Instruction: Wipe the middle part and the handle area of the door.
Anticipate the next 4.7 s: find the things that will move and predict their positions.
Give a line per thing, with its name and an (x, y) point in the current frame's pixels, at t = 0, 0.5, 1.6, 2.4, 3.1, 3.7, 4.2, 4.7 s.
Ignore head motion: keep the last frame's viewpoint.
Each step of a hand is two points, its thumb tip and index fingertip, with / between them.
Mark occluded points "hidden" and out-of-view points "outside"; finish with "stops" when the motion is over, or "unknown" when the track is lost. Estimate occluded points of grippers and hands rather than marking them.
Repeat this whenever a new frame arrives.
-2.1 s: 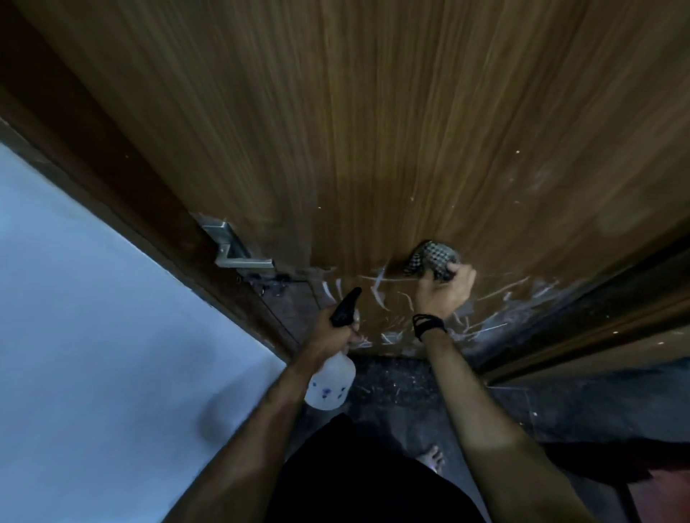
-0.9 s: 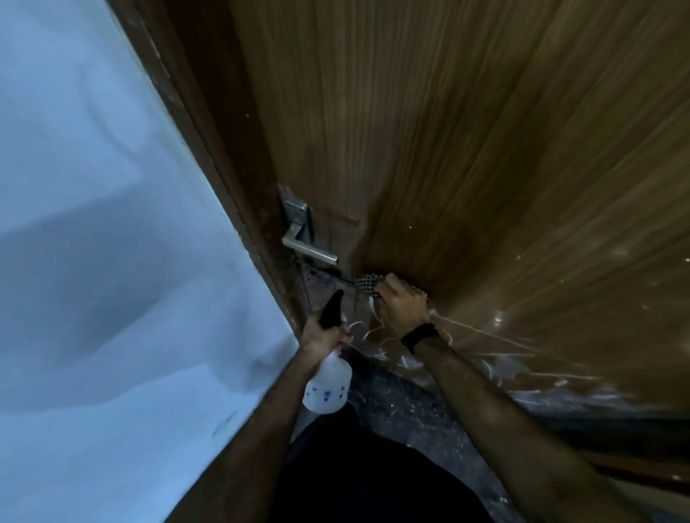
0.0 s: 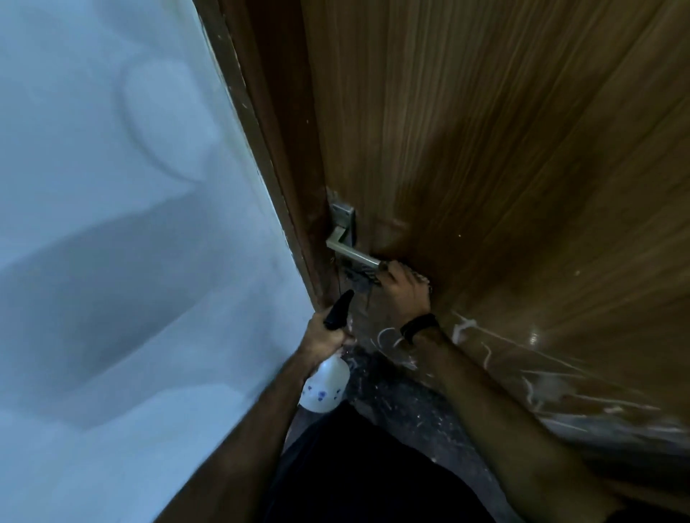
left hand: (346, 339)/(352, 327) (392, 372)/(391, 373) (602, 445)/(589, 436) (592, 438)/(588, 440) (595, 438)/(598, 439) (624, 455)/(628, 456) (603, 438)/(604, 438) (560, 410)/(558, 412)
right hand: (387, 290)/(383, 280) (521, 345)/(536, 340) outside (654, 444)/(679, 447) (675, 432)/outside outside outside (667, 410)/(689, 410)

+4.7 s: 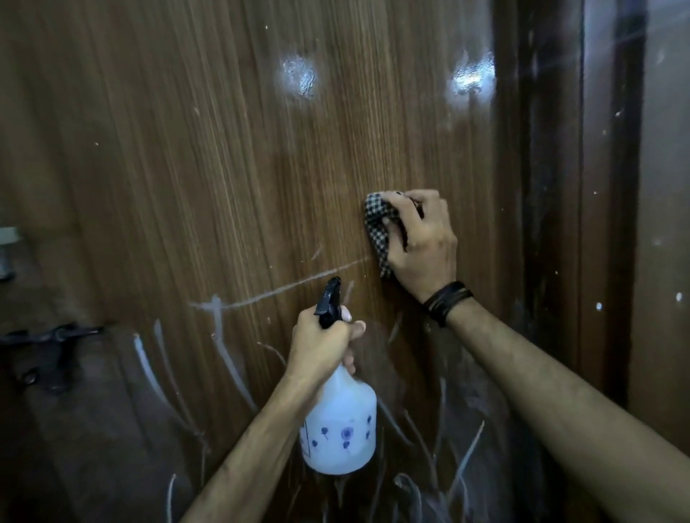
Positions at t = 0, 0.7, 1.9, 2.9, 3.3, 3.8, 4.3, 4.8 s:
left hand: (357, 325)/(351, 321) (316, 327)/(310, 323) (289, 376)/(279, 378) (223, 382)/(220, 372) (237, 385)/(227, 391) (232, 377)/(225, 383) (222, 413)/(213, 412) (206, 420)/(195, 417)
right hand: (392, 221)/(389, 196) (327, 261)/(317, 234) (352, 286)/(359, 269) (273, 251)/(263, 231) (278, 270)/(268, 250) (252, 261)/(246, 237) (225, 305)/(216, 289) (230, 339)/(211, 313)

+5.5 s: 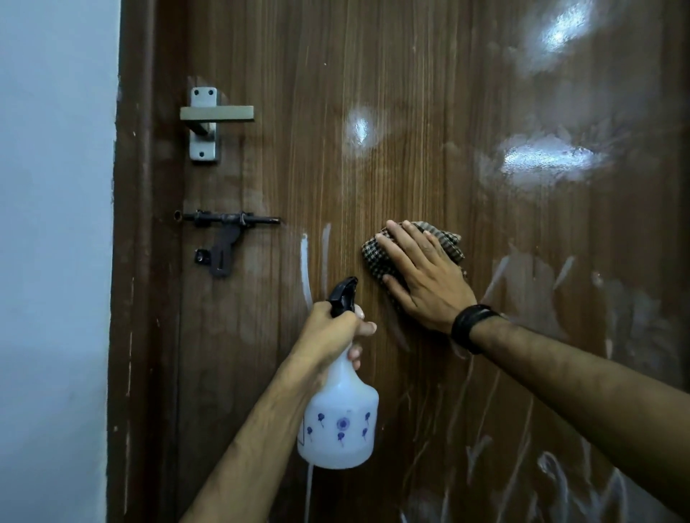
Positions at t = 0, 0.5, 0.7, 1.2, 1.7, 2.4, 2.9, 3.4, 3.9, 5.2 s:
left hand: (370, 325)/(363, 317) (329, 317)/(327, 317) (324, 319)/(320, 314) (306, 317)/(301, 309) (311, 314)/(304, 305) (437, 350)/(433, 340) (448, 345)/(447, 342) (407, 312)/(403, 302) (376, 364)/(374, 353) (301, 369)/(299, 353)
right hand: (388, 274)/(383, 233) (354, 259)/(355, 217) (349, 272)/(347, 230) (319, 289)/(310, 250) (304, 264)/(299, 229) (435, 214)/(435, 179) (450, 234)/(446, 198) (438, 270)/(436, 232) (417, 302)/(410, 264) (343, 336)/(335, 298)

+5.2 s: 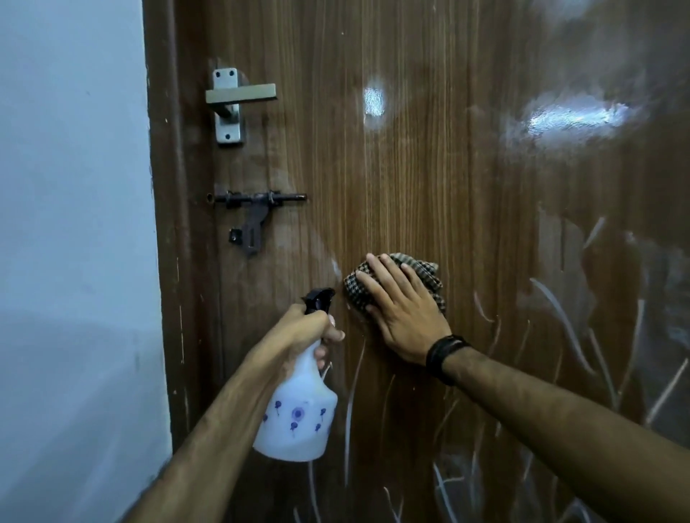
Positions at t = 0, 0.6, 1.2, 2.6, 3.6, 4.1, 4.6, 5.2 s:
left hand: (336, 336)/(334, 322) (309, 324)/(307, 313) (299, 324)/(291, 304) (255, 335)/(256, 324) (234, 333)/(235, 322) (224, 332)/(225, 316) (224, 386)/(223, 372) (231, 432)/(231, 416)
right hand: (373, 305)/(364, 270) (341, 332)/(323, 299) (312, 323)/(295, 289) (280, 328)/(266, 299) (252, 304)/(242, 288) (251, 305)/(237, 287) (267, 279)/(259, 266) (291, 317)/(273, 289)

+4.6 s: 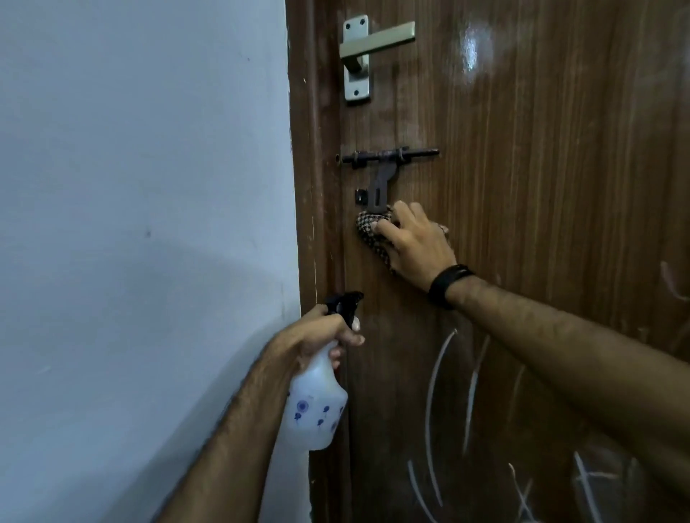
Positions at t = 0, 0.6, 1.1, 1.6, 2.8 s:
left hand: (356, 343)/(356, 330) (363, 386)/(362, 371) (353, 380)/(352, 366) (352, 388)/(351, 374) (462, 378)/(465, 364)
right hand: (392, 243)/(386, 230) (416, 283)/(400, 253) (396, 285)/(381, 257) (383, 316)/(366, 290) (532, 264)/(500, 228)

